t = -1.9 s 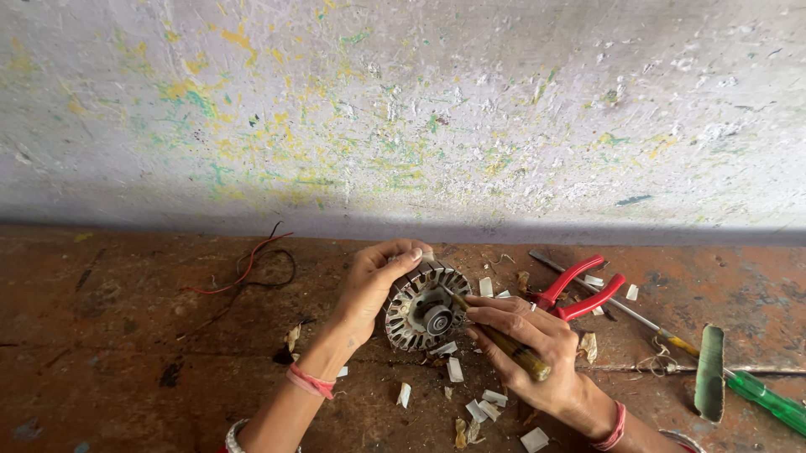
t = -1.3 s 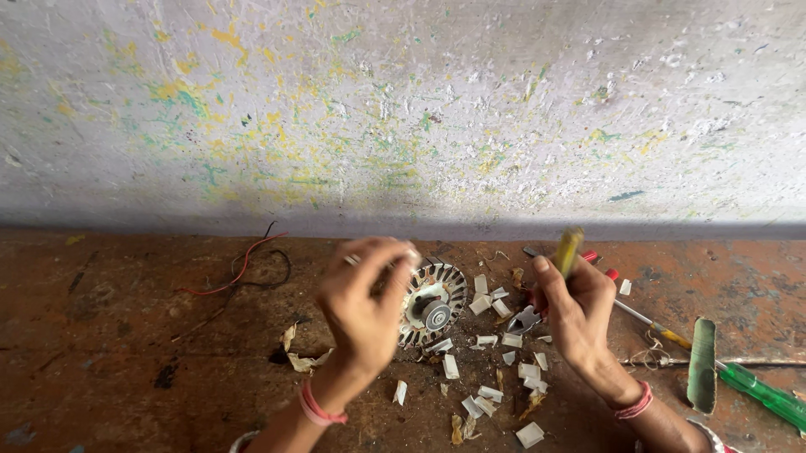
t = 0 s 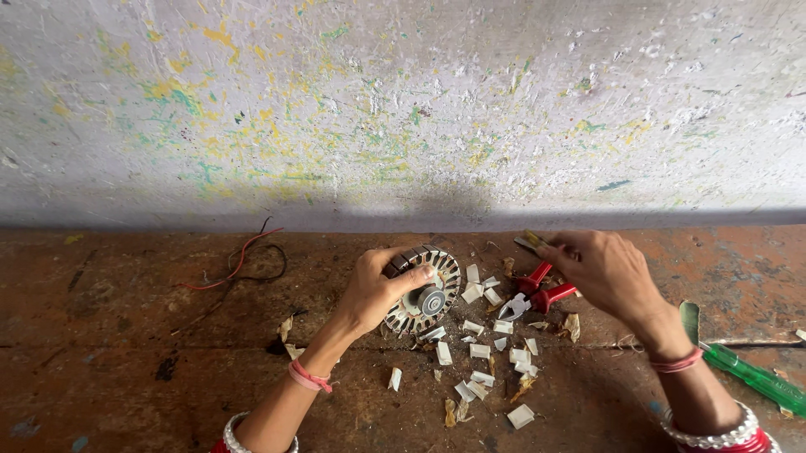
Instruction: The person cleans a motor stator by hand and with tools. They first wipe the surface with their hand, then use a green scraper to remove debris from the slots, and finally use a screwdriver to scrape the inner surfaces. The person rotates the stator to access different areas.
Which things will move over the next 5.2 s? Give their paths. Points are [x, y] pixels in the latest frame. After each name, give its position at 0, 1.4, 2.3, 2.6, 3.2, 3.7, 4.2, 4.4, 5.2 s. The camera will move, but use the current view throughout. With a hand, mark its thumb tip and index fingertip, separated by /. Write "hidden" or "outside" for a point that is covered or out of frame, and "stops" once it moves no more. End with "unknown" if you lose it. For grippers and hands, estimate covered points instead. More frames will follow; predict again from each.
round slotted motor stator: [421, 291] [406, 273] [302, 222] [327, 238] [322, 240] [333, 246] [332, 242] [357, 255] [392, 271]
small yellow tester screwdriver: [550, 250] [583, 379] stops
red-handled pliers: [536, 294] [604, 323] [618, 344] stops
pile of white insulation scraps: [485, 346] [485, 346] [485, 346] [482, 320] [512, 346] [507, 326] [514, 323] [519, 344] [541, 312]
left hand: [426, 273]/[425, 273] [391, 263]/[410, 252] [273, 205]/[291, 219] [307, 219]/[316, 247] [315, 214]/[317, 242] [326, 222]/[327, 254] [324, 219]/[324, 243] [354, 232]/[344, 259] [390, 252]/[386, 275]
right hand: [551, 255]/[549, 253] [614, 342]/[605, 314] [256, 406]/[258, 324] [387, 346]/[414, 269] [270, 427]/[273, 340] [379, 333]/[388, 263] [339, 341]/[360, 261] [419, 320]/[451, 250] [468, 408]/[478, 310]

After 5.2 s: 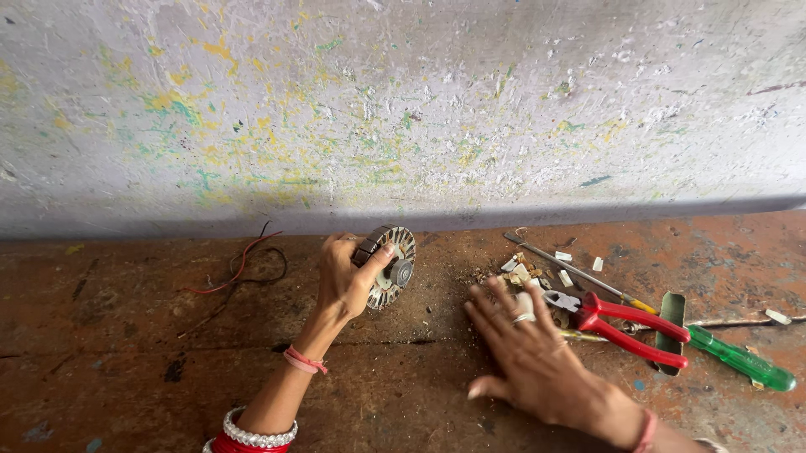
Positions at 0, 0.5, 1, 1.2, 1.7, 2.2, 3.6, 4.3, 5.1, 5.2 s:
small yellow tester screwdriver: [579, 335] [579, 335] [579, 335] [579, 335] [579, 335] [579, 335] [535, 328] [418, 321] [415, 337] [415, 337]
red-handled pliers: [602, 317] [597, 316] [468, 357] [428, 375] [437, 370] stops
long green-handled screwdriver: [645, 307] [645, 307] [645, 307] [645, 307] [629, 305] [704, 250] [469, 375] stops
flat green scraper strip: [670, 333] [670, 333] [670, 333] [670, 333] [670, 333] [670, 333] [670, 333] [670, 333] [677, 343] [641, 314]
pile of white insulation scraps: [525, 296] [519, 311] stops
left hand: [384, 248]/[382, 272] [376, 246]/[373, 264] [356, 237]/[342, 268] [360, 236]/[344, 268] [364, 235]/[348, 270] [364, 233]/[347, 268] [366, 236]/[353, 267] [367, 237]/[362, 267] [362, 240]/[350, 268] [364, 239]/[349, 266]
right hand: [463, 391]/[468, 299] [614, 352]/[615, 302] [482, 391]/[463, 348] [442, 407]/[434, 359] [620, 278]/[595, 275] [687, 240]/[672, 230] [547, 346]/[542, 319] [448, 325]/[403, 311] [655, 308]/[660, 295] [625, 284]/[623, 271]

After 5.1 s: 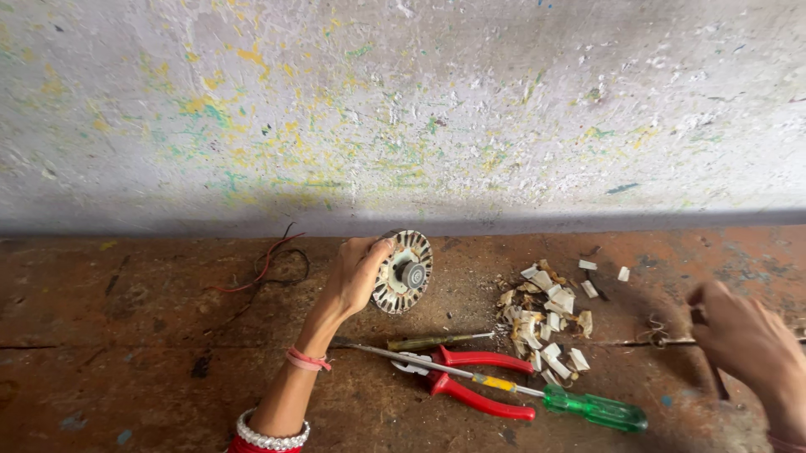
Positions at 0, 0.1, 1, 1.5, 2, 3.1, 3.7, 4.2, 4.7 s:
flat green scraper strip: [712, 359] [673, 327] [407, 321] stops
pile of white insulation scraps: [544, 317] [544, 317] [550, 306] [594, 304] [599, 288] [609, 305] [610, 289] [632, 295] [651, 288]
left hand: [386, 243]/[373, 271] [388, 242]/[372, 269] [387, 242]/[375, 269] [389, 240]/[376, 266] [387, 241]/[375, 268] [405, 240]/[393, 267] [387, 243]/[383, 263] stops
right hand: [687, 320]/[693, 307] [656, 295]/[654, 281] [522, 360]/[495, 343] [571, 360]/[548, 337] [538, 330]/[534, 315] [472, 321]/[454, 285] [506, 316]/[533, 251] [569, 402]/[540, 312] [564, 359]/[546, 277]

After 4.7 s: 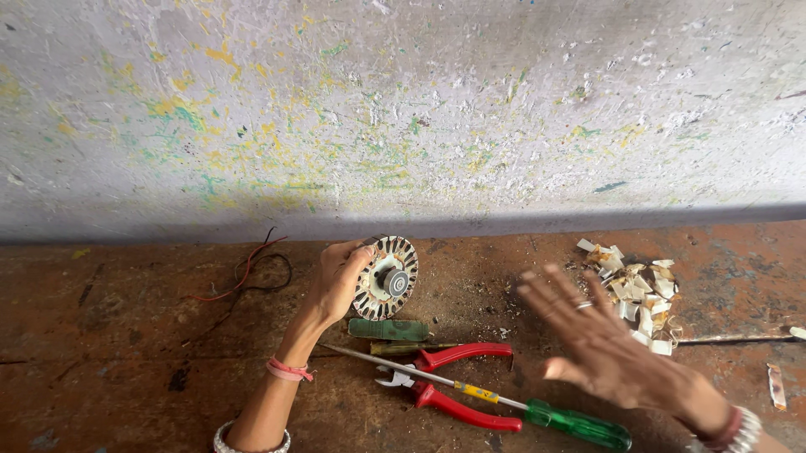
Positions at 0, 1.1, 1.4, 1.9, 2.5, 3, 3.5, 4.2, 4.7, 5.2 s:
small yellow tester screwdriver: [416, 347] [416, 347] [416, 347] [416, 347] [416, 347] [416, 347] [402, 345] [615, 288] [559, 295] [622, 278]
red-handled pliers: [441, 380] [396, 388] stops
long green-handled screwdriver: [477, 391] [465, 406] stops
pile of white insulation scraps: [637, 296] [637, 296] [637, 296] [637, 296] [637, 296] [637, 296] [637, 296] [619, 295] [642, 287] [664, 287]
left hand: [364, 250]/[364, 270] [367, 247]/[356, 269] [369, 249]/[361, 270] [366, 249]/[371, 267] [366, 250]/[361, 272] [356, 243]/[344, 270] [367, 245]/[357, 268] [368, 245]/[358, 271] [368, 246]/[367, 272] [369, 245]/[365, 268]
right hand: [548, 368]/[530, 282] [456, 402]/[447, 372] [539, 432]/[485, 342] [491, 377]/[491, 290] [499, 323]/[518, 259] [500, 332]/[511, 262] [430, 343]/[416, 329] [627, 296]/[627, 293] [555, 301]/[547, 284] [601, 295]/[594, 292]

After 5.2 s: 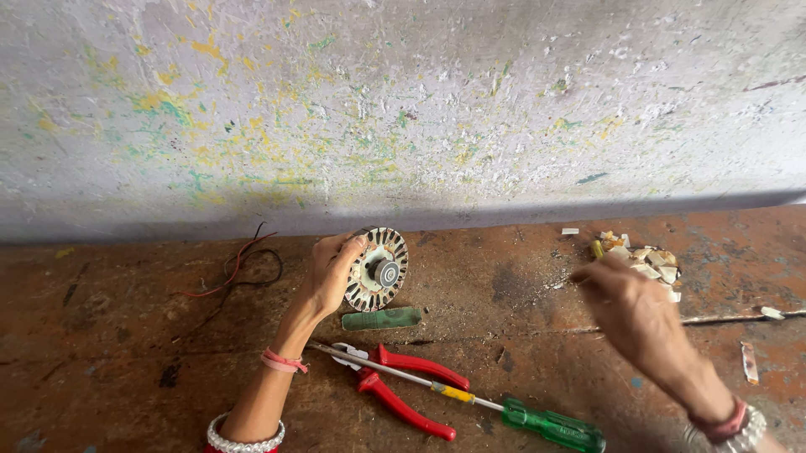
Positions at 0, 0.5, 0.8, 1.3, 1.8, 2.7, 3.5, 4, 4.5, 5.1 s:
round slotted motor stator: [375, 269] [377, 268] [373, 268] [374, 269] [374, 270] [373, 270] [374, 272] [376, 272] [372, 272] [403, 287]
small yellow tester screwdriver: [603, 260] [614, 277] stops
red-handled pliers: [388, 376] [386, 376] [460, 369] [577, 292] [555, 255] [565, 254] stops
long green-handled screwdriver: [456, 394] [434, 388] [501, 384] [622, 425] [629, 413] [661, 417] [691, 323] stops
flat green scraper strip: [382, 318] [382, 318] [382, 318] [382, 318] [382, 318] [382, 318] [382, 318] [370, 322] [448, 251] [463, 229]
left hand: [358, 236]/[355, 260] [361, 232]/[358, 261] [357, 234]/[358, 262] [356, 234]/[362, 264] [358, 235]/[365, 262] [355, 236]/[363, 263] [361, 236]/[356, 269] [359, 237]/[357, 262] [376, 257]/[375, 257] [435, 324]/[419, 272]
right hand: [585, 280]/[578, 277] [413, 424]/[393, 339] [497, 406]/[470, 340] [590, 327]/[607, 282] [566, 283]/[578, 247] [632, 361]/[631, 360] [660, 253]/[672, 271] [423, 338]/[383, 321] [462, 268]/[451, 262] [476, 239]/[470, 240]

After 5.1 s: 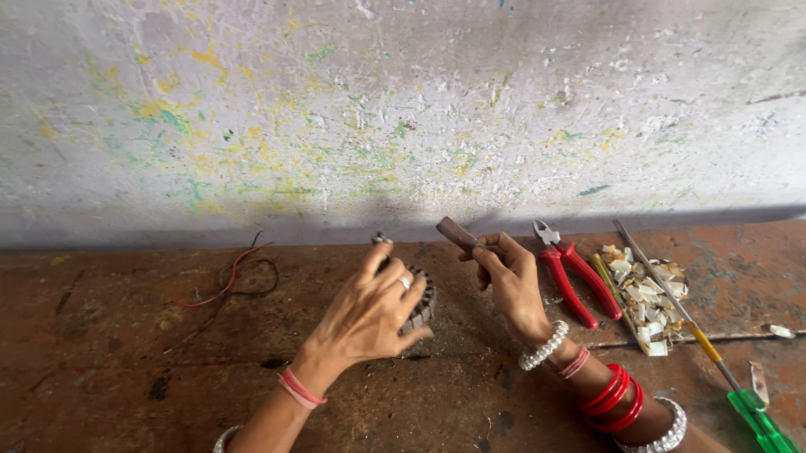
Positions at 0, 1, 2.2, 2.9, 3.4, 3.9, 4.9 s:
flat green scraper strip: [463, 239] [445, 268] [436, 276] [431, 281] [433, 278] [470, 253] [445, 284]
left hand: [434, 336]/[419, 282] [407, 339]/[389, 259] [425, 357]/[386, 252] [417, 345]/[393, 246] [413, 343]/[396, 245] [414, 346]/[398, 247] [415, 343]/[400, 239]
right hand: [477, 249]/[471, 250] [460, 269]/[457, 261] [438, 293]/[427, 271] [448, 298]/[425, 281] [443, 285]/[427, 265] [476, 261]/[467, 251] [452, 284]/[453, 282]

